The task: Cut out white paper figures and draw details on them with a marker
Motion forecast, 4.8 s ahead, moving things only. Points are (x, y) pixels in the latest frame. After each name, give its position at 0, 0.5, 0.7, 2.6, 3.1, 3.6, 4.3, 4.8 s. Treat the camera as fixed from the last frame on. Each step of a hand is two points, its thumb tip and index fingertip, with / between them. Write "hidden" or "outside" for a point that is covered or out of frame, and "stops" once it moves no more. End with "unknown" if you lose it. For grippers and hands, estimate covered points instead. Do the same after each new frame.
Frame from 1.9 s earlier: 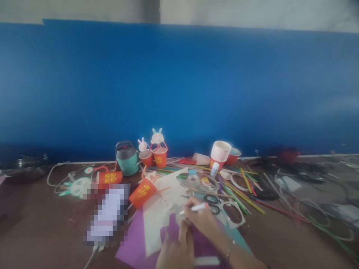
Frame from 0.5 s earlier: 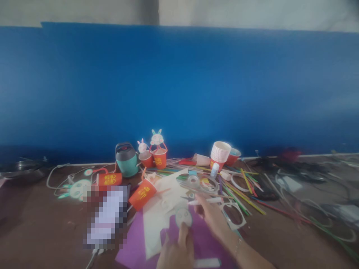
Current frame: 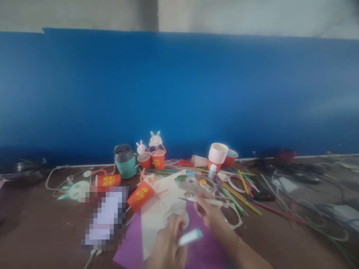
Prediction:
white marker with orange-red end: (205, 201) (197, 210) (195, 216) (173, 200) (161, 196) (165, 209) stops
white marker with teal end: (190, 238) (167, 216) (173, 220) (197, 202) hidden hidden (201, 212) (199, 211)
left hand: (179, 238)/(186, 227) (172, 216)/(174, 200) (174, 226)/(177, 203) (172, 218)/(164, 196) (155, 215)/(164, 198) (181, 220)/(187, 216) (186, 225)/(189, 219) (181, 248)/(184, 230)
right hand: (195, 195)/(198, 204) (188, 211)/(184, 212) (183, 219)/(179, 218) (195, 200)/(192, 207) unknown

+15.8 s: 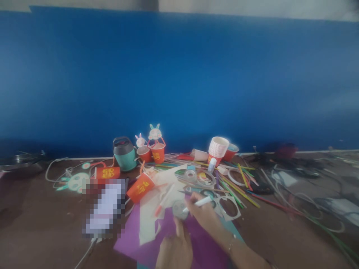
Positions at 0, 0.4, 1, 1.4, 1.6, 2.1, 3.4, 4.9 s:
right hand: (187, 201)/(193, 207) (187, 203)/(193, 208) (186, 204)/(191, 210) (186, 205)/(191, 210) (186, 205)/(191, 210) (187, 206)/(191, 210) (194, 195)/(200, 204) (192, 197)/(193, 201)

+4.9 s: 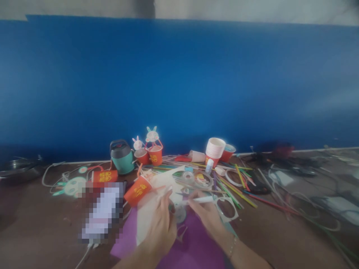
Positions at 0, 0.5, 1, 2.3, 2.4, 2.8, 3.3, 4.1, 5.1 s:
white marker with orange-red end: (164, 197) (163, 202) (166, 191) (203, 195) (200, 199) (195, 207) (192, 207) stops
white marker with teal end: (201, 200) (192, 210) (175, 197) (178, 200) (197, 234) (204, 255) stops
left hand: (167, 214)/(171, 192) (174, 231)/(176, 200) (161, 204)/(162, 196) (170, 208)/(175, 199) (173, 220)/(181, 211) (175, 243)/(181, 225) stops
right hand: (189, 199)/(190, 203) (176, 213)/(179, 217) (189, 198)/(182, 202) (194, 190)/(196, 197) (194, 189)/(198, 198) (183, 204)/(190, 210) stops

